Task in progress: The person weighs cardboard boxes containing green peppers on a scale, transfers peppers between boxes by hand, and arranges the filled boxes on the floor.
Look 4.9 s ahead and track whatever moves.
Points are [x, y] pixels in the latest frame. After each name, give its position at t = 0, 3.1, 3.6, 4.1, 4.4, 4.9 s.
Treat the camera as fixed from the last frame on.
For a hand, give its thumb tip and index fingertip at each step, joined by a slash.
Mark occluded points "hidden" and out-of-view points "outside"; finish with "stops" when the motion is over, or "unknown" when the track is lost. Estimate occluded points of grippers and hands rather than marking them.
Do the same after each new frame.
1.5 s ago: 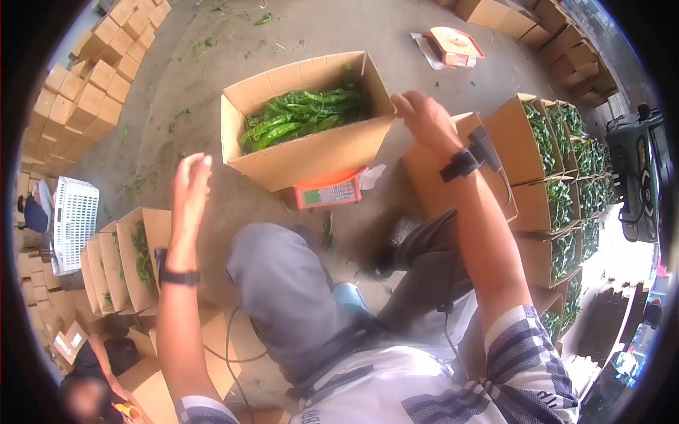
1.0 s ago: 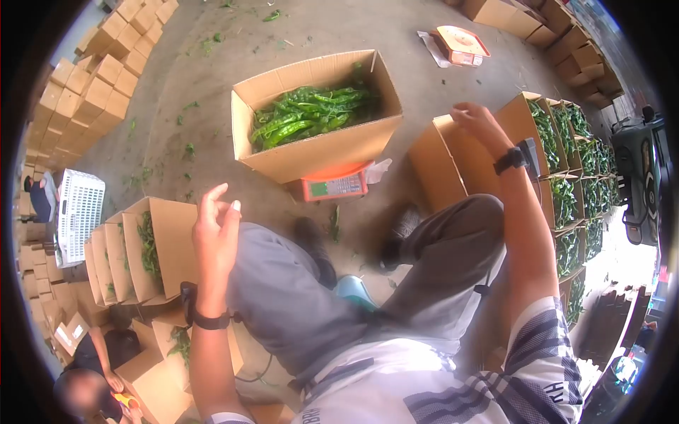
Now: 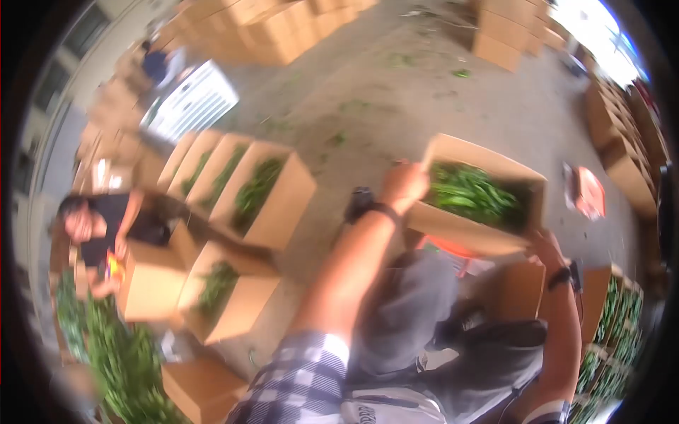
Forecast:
cardboard box of green peppers: hidden [560, 421] [541, 407] [519, 390] [511, 394] [509, 379]

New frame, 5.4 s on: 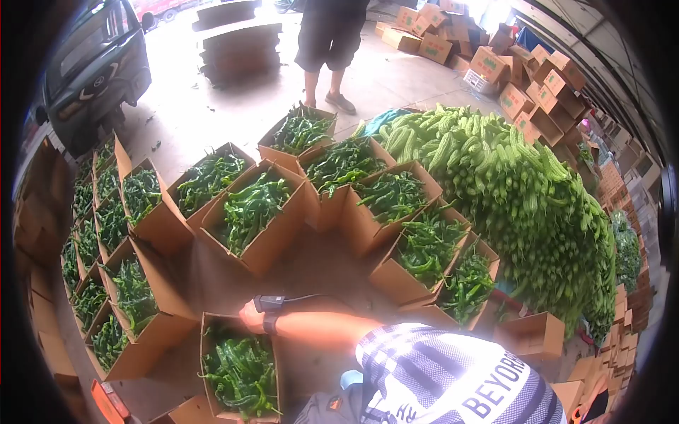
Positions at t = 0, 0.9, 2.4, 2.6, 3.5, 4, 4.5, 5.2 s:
cardboard box of green peppers: [241, 369] [231, 413] outside stops
mostly empty cardboard box: [180, 413] [180, 413] outside outside outside stops
left hand: [243, 413]/[252, 417] outside outside outside unknown
right hand: [244, 319]/[247, 318] [239, 366]/[249, 356] outside outside unknown

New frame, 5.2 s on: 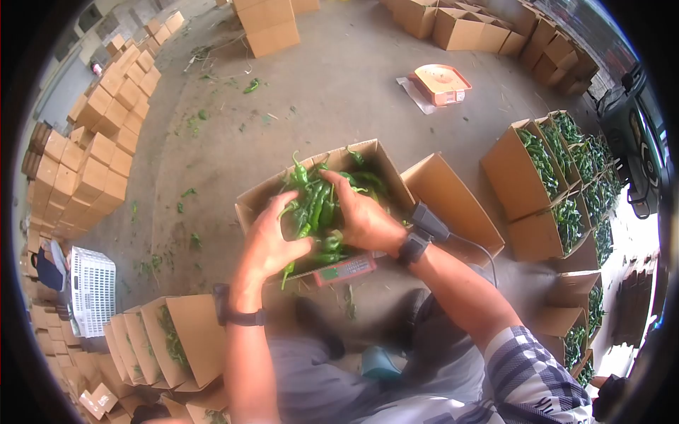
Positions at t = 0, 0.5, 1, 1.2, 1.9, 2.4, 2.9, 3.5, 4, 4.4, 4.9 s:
bunch of green peppers: [312, 204] [310, 172] [390, 121] [460, 147] hidden hidden hidden hidden hidden hidden hidden
bunch of green peppers: hidden hidden hidden hidden [379, 199] [333, 214] [325, 213] [326, 209] [318, 198] [342, 142] [486, 197]
single green pepper: hidden hidden hidden [443, 209] [382, 290] stops
left hand: [306, 241]/[295, 194] [301, 212]/[296, 159] [400, 172]/[405, 111] [463, 186]/[465, 138] [381, 235]/[364, 192] [326, 266]/[295, 215] [330, 256]/[305, 208] [333, 246]/[310, 206] [317, 217]/[300, 179] [339, 167]/[324, 123] [469, 205]/[473, 167]
right hand: [332, 233]/[326, 173] [327, 206]/[335, 133] [420, 173]/[447, 97] [471, 188]/[497, 135] [455, 216]/[462, 185] [381, 234]/[360, 198] [367, 226]/[340, 195] [356, 229]/[332, 194] [332, 216]/[313, 166] [348, 174]/[344, 111] [474, 214]/[488, 171]

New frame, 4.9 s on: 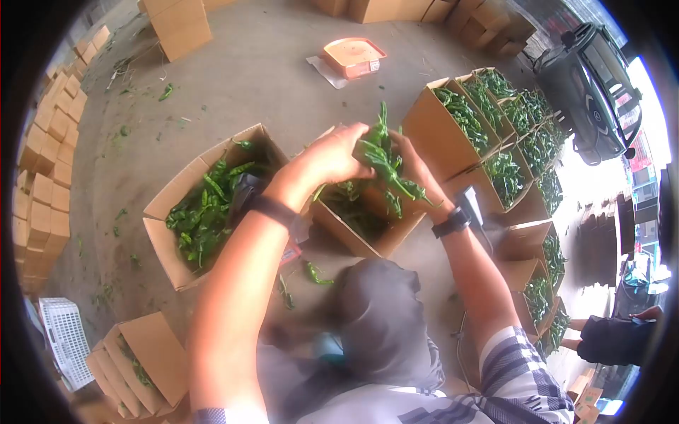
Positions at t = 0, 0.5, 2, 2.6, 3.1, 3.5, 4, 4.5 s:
cardboard box of green peppers: [215, 207] [215, 207] [215, 207] [215, 207] [215, 207] [215, 207] [215, 207] [217, 222]
small handful of green peppers: hidden hidden hidden [224, 161] [234, 150] [269, 126] [378, 200] hidden
single green pepper: [316, 276] [316, 276] [268, 238] hidden hidden hidden hidden hidden
left hand: [365, 173]/[366, 131] [259, 192]/[245, 164] [125, 213]/[115, 200] [111, 222]/[104, 211] [114, 221]/[108, 211] [123, 220]/[115, 210] [146, 222]/[124, 215] [174, 267]/[174, 270]
right hand: [374, 181]/[385, 132] [348, 219]/[337, 205] [261, 236]/[249, 218] [222, 166]/[235, 153] [218, 149]/[231, 131] [248, 106]/[263, 103] [362, 174]/[371, 160] [302, 181]/[307, 180]

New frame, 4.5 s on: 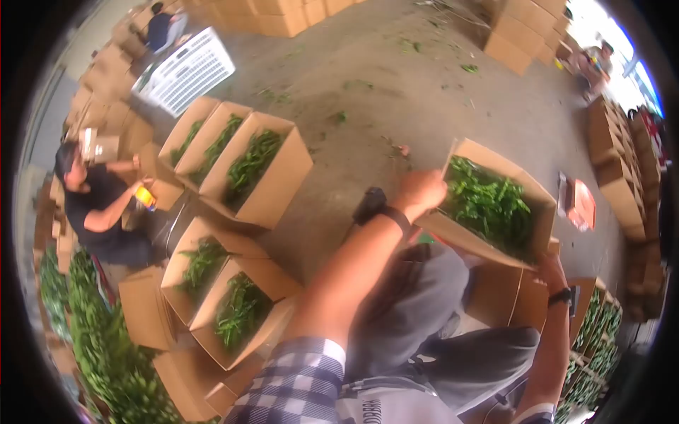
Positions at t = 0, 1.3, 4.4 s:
cardboard box of green peppers: [488, 205] [293, 190] [293, 190]
left hand: [443, 184]/[434, 183] [280, 221]/[269, 204] [428, 247]/[426, 229]
right hand: [537, 250]/[535, 252] [449, 234]/[445, 225] outside

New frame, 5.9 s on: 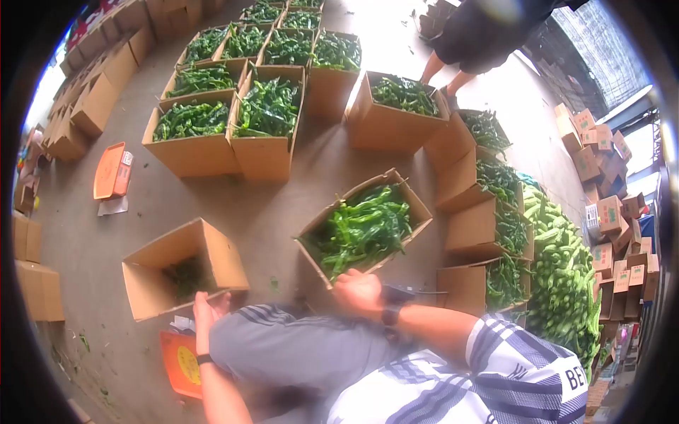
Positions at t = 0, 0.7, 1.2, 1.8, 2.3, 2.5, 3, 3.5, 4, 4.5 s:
cardboard box of green peppers: [364, 231] [339, 255] [290, 252] [224, 306] [162, 407] [161, 411] stops
mostly empty cardboard box: [185, 271] [158, 253] stops
left hand: [203, 291]/[210, 292] [262, 286]/[265, 292] [245, 285]/[246, 298] [186, 347]/[193, 355] outside outside outside outside outside outside
right hand: [338, 295]/[344, 294] [395, 228]/[399, 228] [349, 212]/[359, 213] [284, 238]/[297, 234] [159, 334]/[167, 324] [143, 350]/[147, 340] [137, 409]/[125, 396] [167, 412]/[147, 407] [161, 414]/[134, 401] [161, 385]/[124, 381]

